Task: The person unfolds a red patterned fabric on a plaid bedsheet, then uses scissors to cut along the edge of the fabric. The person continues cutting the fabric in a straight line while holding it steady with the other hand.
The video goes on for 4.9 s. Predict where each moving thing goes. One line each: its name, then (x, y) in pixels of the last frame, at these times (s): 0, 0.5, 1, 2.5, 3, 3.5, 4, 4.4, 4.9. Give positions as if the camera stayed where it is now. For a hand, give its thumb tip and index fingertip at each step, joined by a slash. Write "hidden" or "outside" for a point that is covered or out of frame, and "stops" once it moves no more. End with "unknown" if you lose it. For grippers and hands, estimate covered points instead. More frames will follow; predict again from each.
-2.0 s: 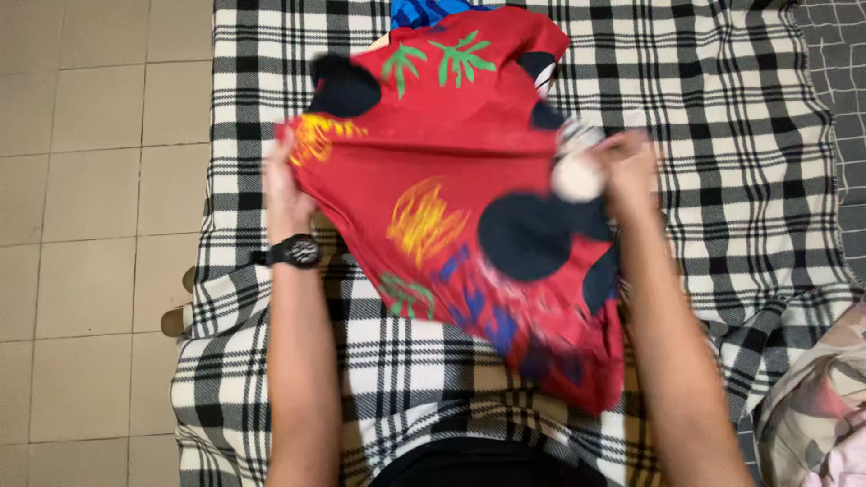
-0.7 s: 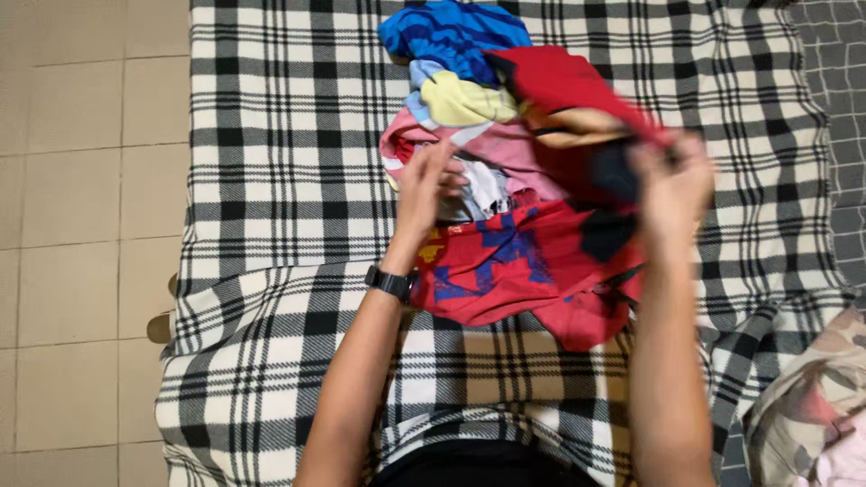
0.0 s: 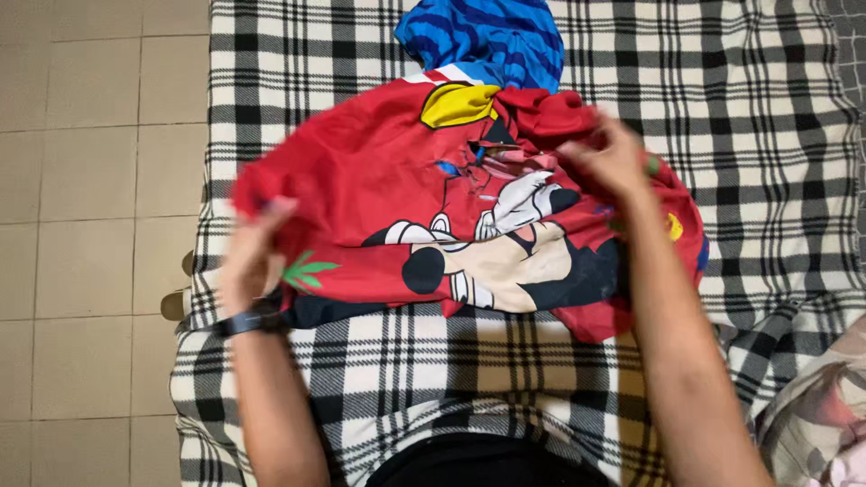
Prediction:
red cartoon-print fabric: (467, 203) (520, 131) (522, 129) (547, 192) (559, 249) (548, 200) (518, 134) (518, 157) (535, 168)
left hand: (280, 203)/(271, 192) (308, 52)/(277, 21) (174, 214)/(157, 169) (274, 138)/(287, 149) (345, 296)/(319, 241) (239, 156)/(240, 129) (234, 194)/(208, 193) (244, 170)/(216, 162) (112, 223)/(131, 232)
right hand: (573, 154)/(594, 127) outside unknown

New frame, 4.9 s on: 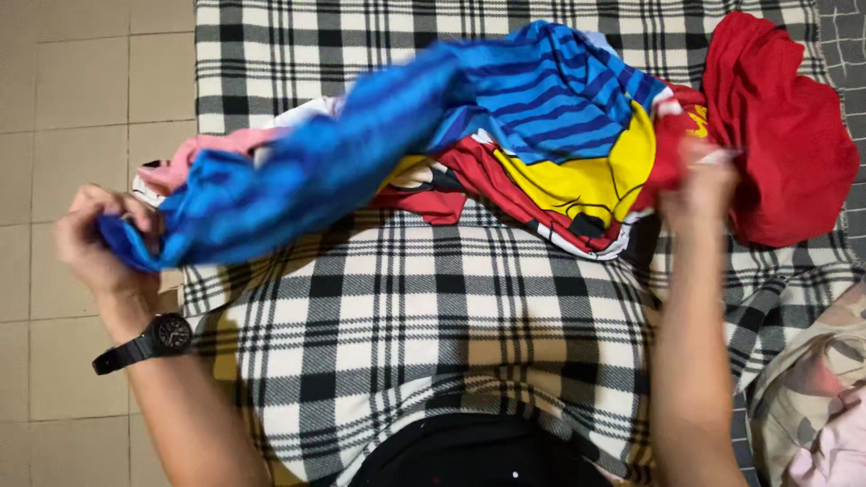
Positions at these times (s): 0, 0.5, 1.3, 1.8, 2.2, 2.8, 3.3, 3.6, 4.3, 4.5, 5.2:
red cartoon-print fabric: (521, 142) (528, 189) (478, 195) (491, 181) (474, 210) (448, 193) (431, 139) (392, 213) (402, 213) (403, 201) (391, 190)
small metal scissors: hidden hidden hidden hidden hidden (681, 92) (685, 108) (676, 106) (661, 101) (657, 100) (664, 142)
left hand: (105, 201)/(123, 210) (473, 279)/(496, 238) (138, 294)/(130, 283) (480, 234)/(478, 176) (201, 256)/(209, 221) (360, 214)/(312, 142) (132, 24)/outside unknown
right hand: (688, 153)/(683, 155) (495, 309)/(491, 304) (537, 172)/(540, 151) (563, 225)/(561, 205) (576, 185)/(585, 149) (631, 91)/(651, 87) (659, 90)/(688, 99) (553, 292)/(552, 284) (531, 181)/(527, 177) (643, 93)/(643, 100) (672, 176)/(703, 181)

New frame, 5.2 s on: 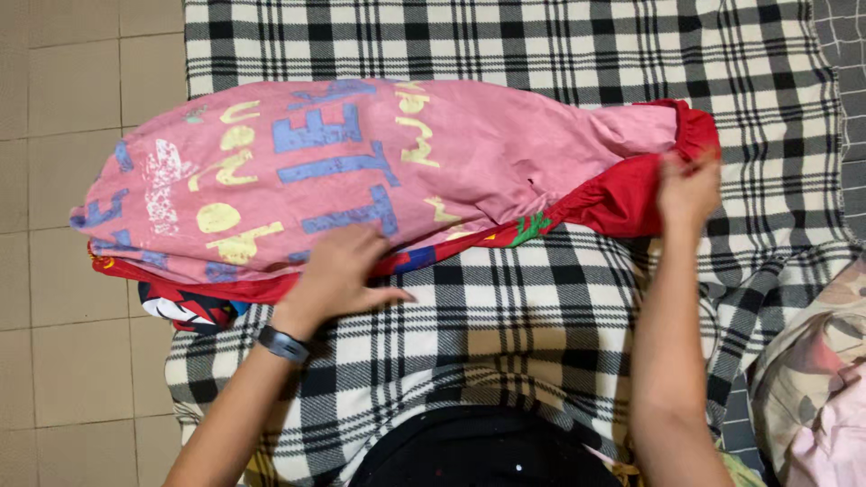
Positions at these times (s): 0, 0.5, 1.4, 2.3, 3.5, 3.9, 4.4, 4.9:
red cartoon-print fabric: (386, 183) (377, 156) (381, 190) (377, 202) (348, 175) (370, 163) (369, 191) (396, 168)
small metal scissors: (657, 126) (662, 151) (724, 240) (482, 269) hidden hidden (622, 155) hidden
left hand: (402, 294)/(387, 233) (373, 169)/(371, 133) (395, 342)/(396, 305) (489, 276)/(485, 270) (345, 185)/(349, 165) (330, 179)/(333, 126) (304, 195)/(304, 191) (389, 164)/(381, 131)
right hand: (667, 161)/(698, 165) (640, 132)/(635, 116) (697, 235)/(705, 234) (485, 285)/(500, 258) (589, 205)/(589, 185) (596, 172)/(618, 146) (612, 180)/(609, 159) (599, 121)/(633, 102)

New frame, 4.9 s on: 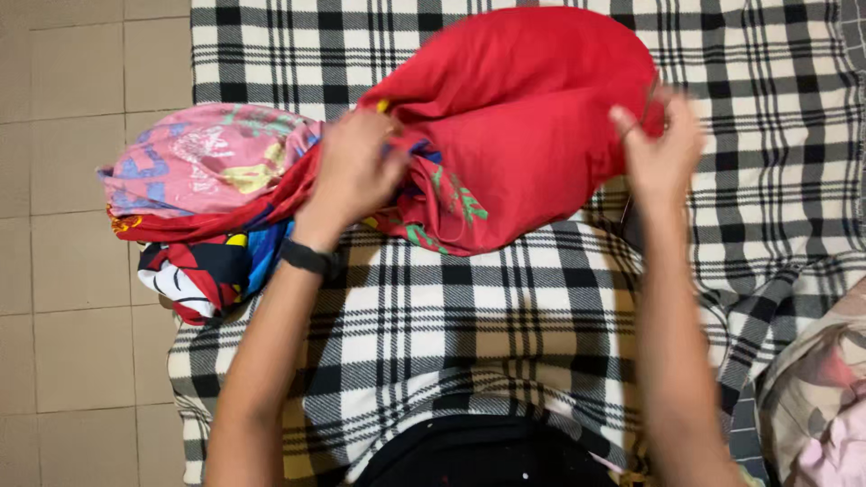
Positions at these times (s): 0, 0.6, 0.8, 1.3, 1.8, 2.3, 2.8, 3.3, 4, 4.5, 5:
red cartoon-print fabric: (406, 162) (416, 161) (436, 161) (430, 159) (407, 116) (421, 203) (420, 209) (419, 221) (437, 229) (428, 228) (429, 169)
small metal scissors: hidden hidden hidden (603, 241) (738, 105) (769, 156) (544, 260) (594, 236) hidden hidden hidden
left hand: (400, 159)/(392, 125) (233, 137)/(244, 115) (180, 137)/(177, 126) (376, 223)/(381, 190) (209, 93)/(185, 24) (361, 334)/(356, 328) (394, 325)/(379, 321) (408, 437)/(398, 412) (407, 218)/(407, 200) (371, 246)/(352, 172) (320, 66)/(334, 17)
right hand: (618, 119)/(654, 100) (699, 132)/(734, 121) (798, 121)/(838, 98) (594, 228)/(583, 235) (712, 99)/(750, 98) (745, 140)/(786, 128) (529, 261)/(514, 259) (565, 227)/(587, 214) (598, 236)/(616, 202) (500, 104)/(507, 57) (629, 53)/(626, 32)

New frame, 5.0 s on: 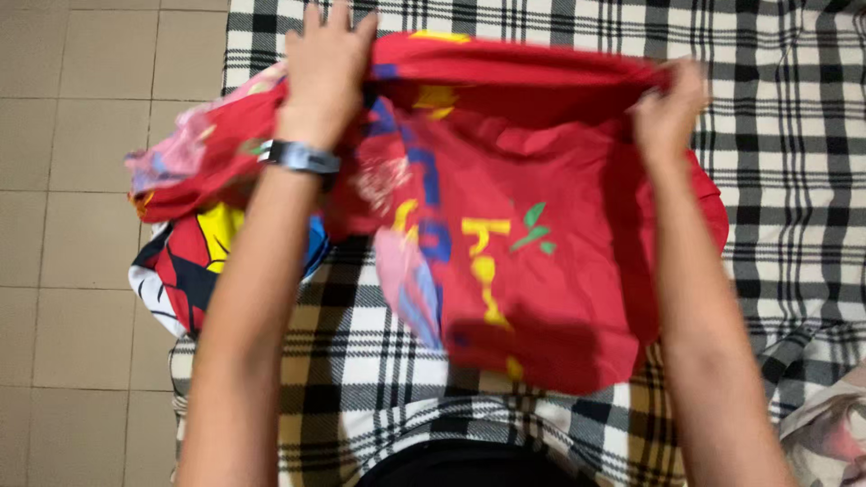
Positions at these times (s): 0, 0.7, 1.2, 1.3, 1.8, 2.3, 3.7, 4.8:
red cartoon-print fabric: (447, 196) (448, 204) (444, 210) (444, 213) (441, 218) (444, 221) (451, 227) (445, 228)
small metal scissors: hidden (488, 326) (498, 330) (495, 328) (506, 344) (495, 354) (529, 352) (519, 394)
left hand: (350, 89)/(369, 43) (442, 312)/(441, 289) (495, 345)/(496, 327) (496, 345)/(497, 330) (502, 376)/(517, 335) (463, 314)/(468, 300) (483, 308)/(482, 277) (499, 333)/(493, 277)
right hand: (659, 101)/(657, 80) (470, 336)/(488, 326) (486, 348)/(491, 341) (485, 354)/(489, 341) (492, 364)/(502, 342) (493, 364)/(485, 357) (523, 368)/(520, 346) (514, 409)/(515, 400)

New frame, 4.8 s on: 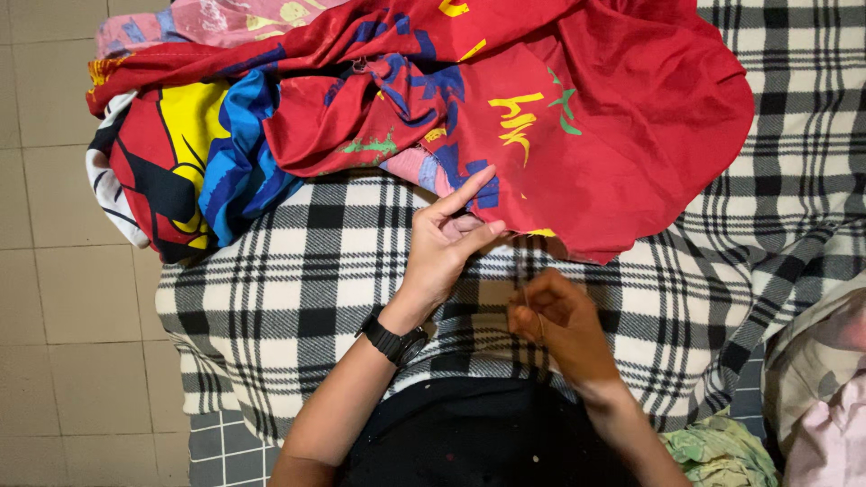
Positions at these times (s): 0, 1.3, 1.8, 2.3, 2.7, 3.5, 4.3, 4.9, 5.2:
small metal scissors: (524, 295) (514, 274) (513, 274) (513, 279) (514, 271) (509, 256) (519, 260) (522, 257) (564, 229)
left hand: (500, 231)/(491, 171) (495, 243)/(500, 186) (489, 250)/(484, 176) (490, 264)/(491, 185) (491, 266)/(490, 185) (488, 258)/(496, 172) (489, 273)/(501, 168) (486, 243)/(488, 165) (488, 230)/(483, 179)
right hand: (519, 309)/(520, 302) (504, 292)/(513, 292) (505, 298)/(514, 298) (506, 294)/(514, 294) (509, 293)/(517, 301) (506, 271)/(511, 278) (514, 282)/(524, 277) (517, 289)/(526, 282) (534, 259)/(540, 224)

